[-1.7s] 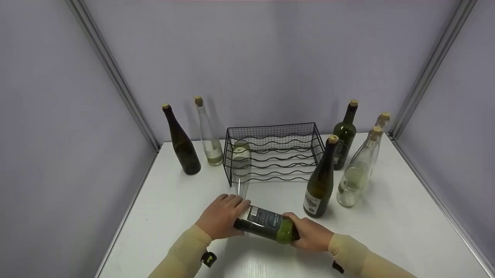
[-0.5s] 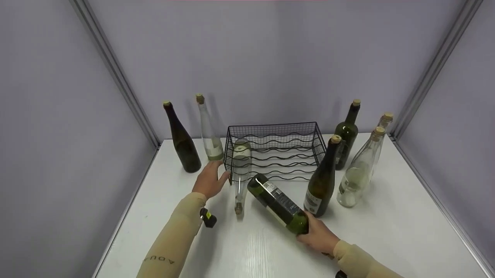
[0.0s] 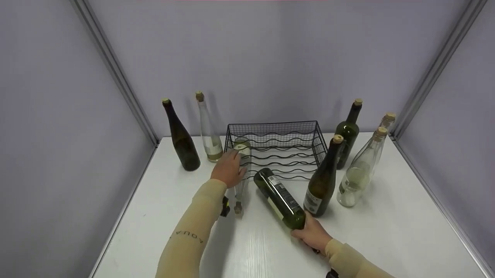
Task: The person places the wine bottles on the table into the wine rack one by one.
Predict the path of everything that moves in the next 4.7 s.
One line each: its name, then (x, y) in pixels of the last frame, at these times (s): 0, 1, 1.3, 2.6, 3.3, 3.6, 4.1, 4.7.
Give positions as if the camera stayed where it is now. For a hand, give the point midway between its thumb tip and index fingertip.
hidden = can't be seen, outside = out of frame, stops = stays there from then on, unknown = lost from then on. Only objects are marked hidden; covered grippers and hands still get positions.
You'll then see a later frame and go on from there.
green wine bottle with dark and cream labels: (285, 205) (283, 198) (281, 197) (270, 188) (265, 176) (264, 170) (264, 164) (263, 165)
left hand: (241, 160) (250, 155) stops
right hand: (294, 222) (285, 217) (282, 216) (269, 205) (263, 193) (260, 189) (257, 185) (256, 183)

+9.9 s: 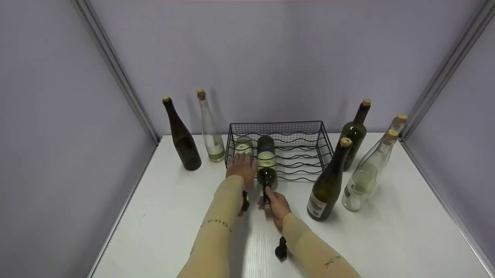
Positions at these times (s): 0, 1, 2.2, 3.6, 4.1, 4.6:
left hand: (252, 156) (253, 165) (227, 221) (233, 228) stops
right hand: (263, 192) (269, 197) (329, 206) (319, 193) (316, 195) (316, 196)

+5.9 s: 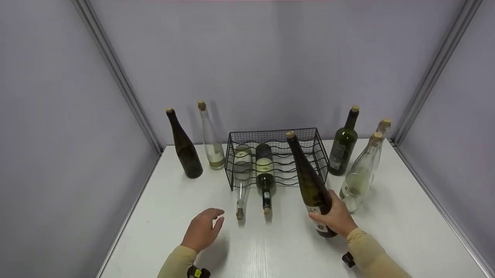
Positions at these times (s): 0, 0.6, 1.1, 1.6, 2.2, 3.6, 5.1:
tall brown wine bottle with white label: (312, 189) (298, 198) (287, 204) (281, 214) (280, 222) (275, 223) (277, 225)
left hand: (223, 216) (233, 207) (249, 203) (269, 209) (271, 225) (261, 230) (267, 235)
right hand: (313, 203) (304, 207) (301, 210) (292, 214) (289, 221) (303, 161) (323, 157)

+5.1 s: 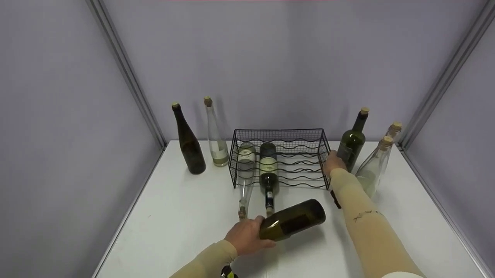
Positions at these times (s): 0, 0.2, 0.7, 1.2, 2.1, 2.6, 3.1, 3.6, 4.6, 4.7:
tall brown wine bottle with white label: (279, 225) (283, 228) (287, 224) (292, 221) (295, 209) (296, 198) (296, 191) (292, 183) (291, 173) (291, 172)
left hand: (269, 235) (272, 239) (280, 239) (287, 235) (295, 218) (297, 206) (295, 198) (292, 191) (291, 180) (291, 180)

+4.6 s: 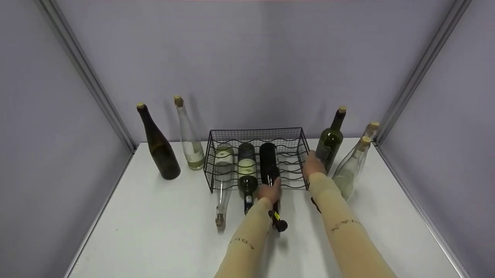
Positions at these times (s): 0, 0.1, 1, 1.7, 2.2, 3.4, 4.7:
left hand: (270, 182) (271, 182) (273, 190) (275, 208) (275, 210) (277, 214) (272, 227)

